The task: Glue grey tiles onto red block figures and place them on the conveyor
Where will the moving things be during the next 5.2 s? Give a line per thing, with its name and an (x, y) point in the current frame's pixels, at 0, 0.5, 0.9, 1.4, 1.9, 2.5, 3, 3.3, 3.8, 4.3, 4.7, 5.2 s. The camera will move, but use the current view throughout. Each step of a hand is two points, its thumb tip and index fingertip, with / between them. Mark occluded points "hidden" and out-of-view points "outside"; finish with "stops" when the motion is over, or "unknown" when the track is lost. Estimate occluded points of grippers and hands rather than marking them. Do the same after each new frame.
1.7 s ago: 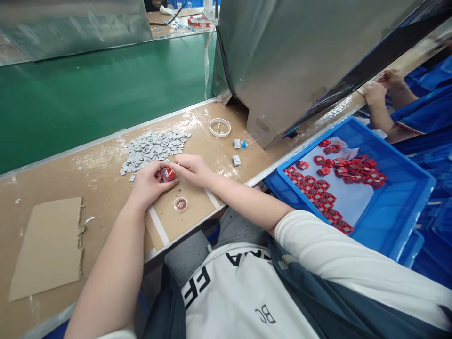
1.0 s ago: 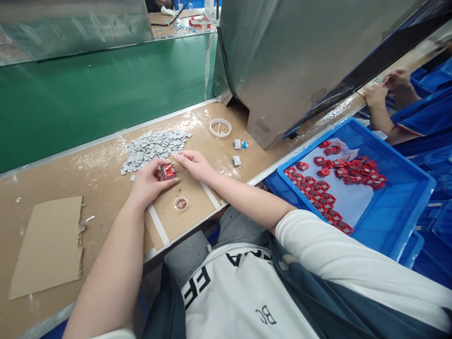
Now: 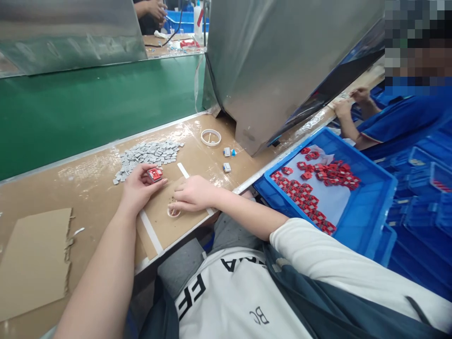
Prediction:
red block figure: (154, 174) (150, 173) (145, 173) (143, 173) (147, 173) (143, 175) (147, 180) (148, 181) (148, 179) (154, 177) (161, 184) (167, 191)
grey head block with blue tip: (227, 152) (232, 148) (197, 153) (157, 161) (158, 162) (161, 157) (152, 172) (151, 174) (149, 168) (150, 167) (158, 173) (165, 175)
left hand: (169, 180)/(157, 168) (165, 176)/(154, 164) (160, 174)/(149, 162) (157, 174)/(147, 162) (160, 176)/(153, 165) (142, 172)/(151, 168) (139, 163)/(150, 179) (143, 163)/(145, 182) (143, 165)/(155, 174) (162, 182)/(152, 168) (166, 186)/(158, 179) (174, 194)/(163, 188)
right hand: (168, 207)/(182, 203) (226, 151)/(230, 149) (197, 153)/(194, 148) (161, 165)/(161, 156) (162, 169)/(160, 154) (162, 165)/(161, 152) (157, 178)/(142, 170) (157, 180)/(142, 173) (155, 178)/(138, 159) (158, 183)/(156, 166) (163, 191)/(170, 180) (168, 198)/(173, 184)

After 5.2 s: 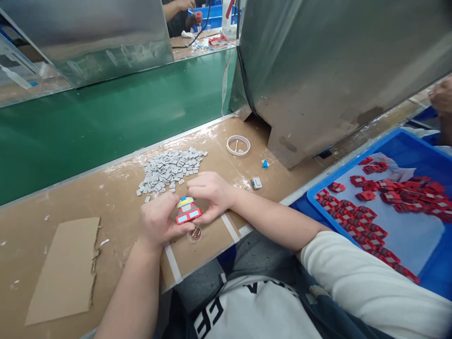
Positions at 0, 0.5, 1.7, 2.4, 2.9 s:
red block figure: (188, 214) (190, 219) (185, 198) (178, 198) (186, 199)
grey head block with blue tip: (186, 202) (188, 208) (186, 188) (177, 189) (183, 190)
left hand: (195, 225)/(183, 209) (198, 228)/(181, 220) (192, 208)/(184, 183) (185, 199)/(178, 182) (196, 202)/(187, 188)
right hand: (188, 223)/(194, 203) (187, 229)/(198, 209) (184, 208)/(192, 194) (181, 212)/(181, 186) (185, 228)/(165, 182)

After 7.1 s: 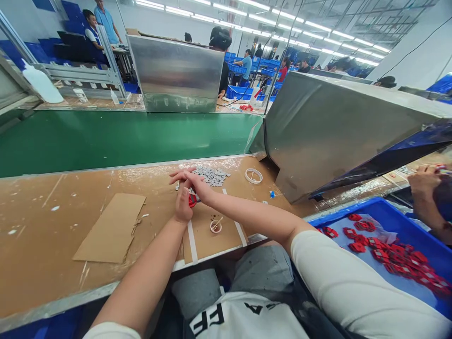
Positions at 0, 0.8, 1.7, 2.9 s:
red block figure: (192, 201) (185, 188) (197, 129) (226, 118)
grey head block with blue tip: hidden (185, 181) (200, 126) (226, 114)
right hand: (183, 173)/(172, 185) (175, 174)/(175, 181) (199, 129)/(201, 122) unknown

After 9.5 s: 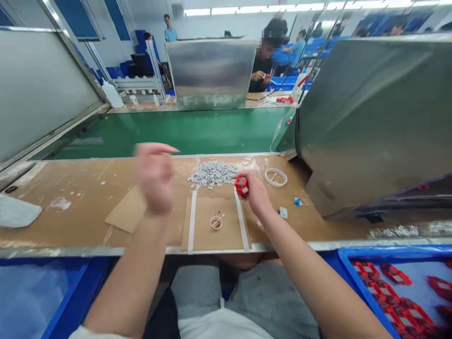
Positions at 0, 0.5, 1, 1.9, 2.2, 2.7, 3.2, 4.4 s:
thin wooden glue stick: (218, 220) (218, 220) (216, 217) (231, 178) (231, 180) (232, 181) hidden (216, 221)
red block figure: (242, 186) (209, 168) (220, 176) (225, 184) (225, 185) (224, 183) (209, 173) (217, 174)

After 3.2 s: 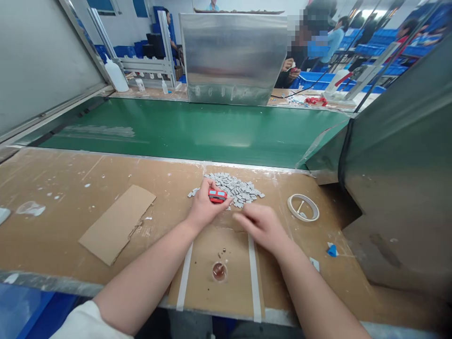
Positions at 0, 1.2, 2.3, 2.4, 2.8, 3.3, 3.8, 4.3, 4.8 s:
red block figure: (218, 196) (228, 198) (224, 202) (224, 204) (227, 206) (228, 207) (230, 209) (228, 215) (226, 210)
small grey tile: hidden (239, 204) (238, 205) (242, 202) (234, 207) (234, 208) (236, 207) (234, 214) (233, 210)
left hand: (232, 200)/(217, 191) (234, 205)/(232, 192) (234, 210)/(228, 197) (231, 210)/(228, 198) (231, 213)/(230, 201) (229, 213)/(229, 201) (230, 211)/(230, 200) (234, 213)/(233, 205) (228, 215)/(229, 203)
right hand: (233, 222)/(245, 230) (238, 201)/(239, 206) (237, 207)/(237, 212) (240, 204)/(241, 211) (235, 208)/(235, 215) (236, 210)/(235, 216) (236, 209)/(239, 218) (237, 214)/(237, 221) (235, 210)/(235, 219)

